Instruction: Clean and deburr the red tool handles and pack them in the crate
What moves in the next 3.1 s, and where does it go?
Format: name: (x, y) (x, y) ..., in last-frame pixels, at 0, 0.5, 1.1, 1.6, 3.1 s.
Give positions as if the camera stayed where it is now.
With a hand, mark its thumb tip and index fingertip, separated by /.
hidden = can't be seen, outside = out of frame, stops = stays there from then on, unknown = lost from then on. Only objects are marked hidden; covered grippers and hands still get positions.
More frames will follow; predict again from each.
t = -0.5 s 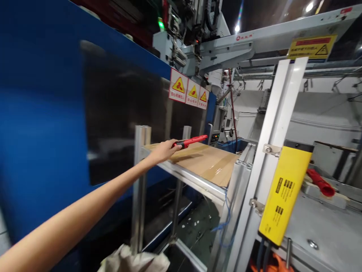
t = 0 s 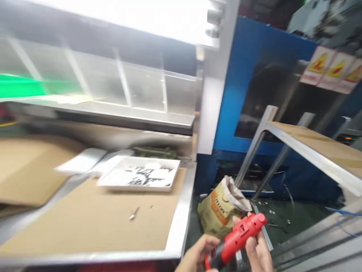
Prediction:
red tool handle with black grip: (236, 240) outside outside outside outside
right hand: (250, 242)/(242, 216) outside outside outside (6, 268)/(25, 252)

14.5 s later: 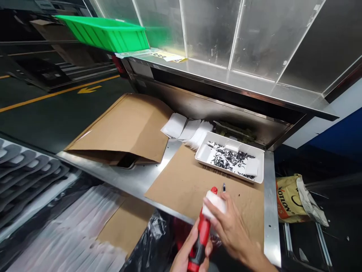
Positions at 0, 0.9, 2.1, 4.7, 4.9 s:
red tool handle with black grip: (204, 229) (147, 263) outside (181, 261) (177, 261)
white sponge: (214, 205) (219, 236) (146, 263) (204, 210) (208, 222)
left hand: (196, 225)/(206, 218) (150, 247)/outside (151, 260)/outside (167, 265)/(191, 231) unknown
right hand: (217, 215)/(209, 197) (223, 246)/(221, 211) (166, 271)/(146, 258) (209, 235)/(194, 226) (209, 237)/(196, 224)

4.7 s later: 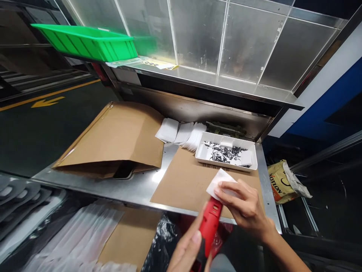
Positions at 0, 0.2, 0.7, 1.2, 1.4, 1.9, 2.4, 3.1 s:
red tool handle with black grip: (208, 228) (206, 229) (201, 230) (195, 231) (197, 227) (200, 225) (202, 227) (208, 215)
white sponge: (221, 185) (225, 192) (219, 177) (212, 190) (200, 214) (218, 181) (205, 206) (216, 191)
right hand: (228, 202)/(216, 196) (228, 203)/(217, 195) (225, 196)/(213, 188) (218, 206)/(208, 198) (216, 217)/(203, 206) (216, 204)/(206, 194) (211, 216)/(201, 203) (215, 202)/(211, 193)

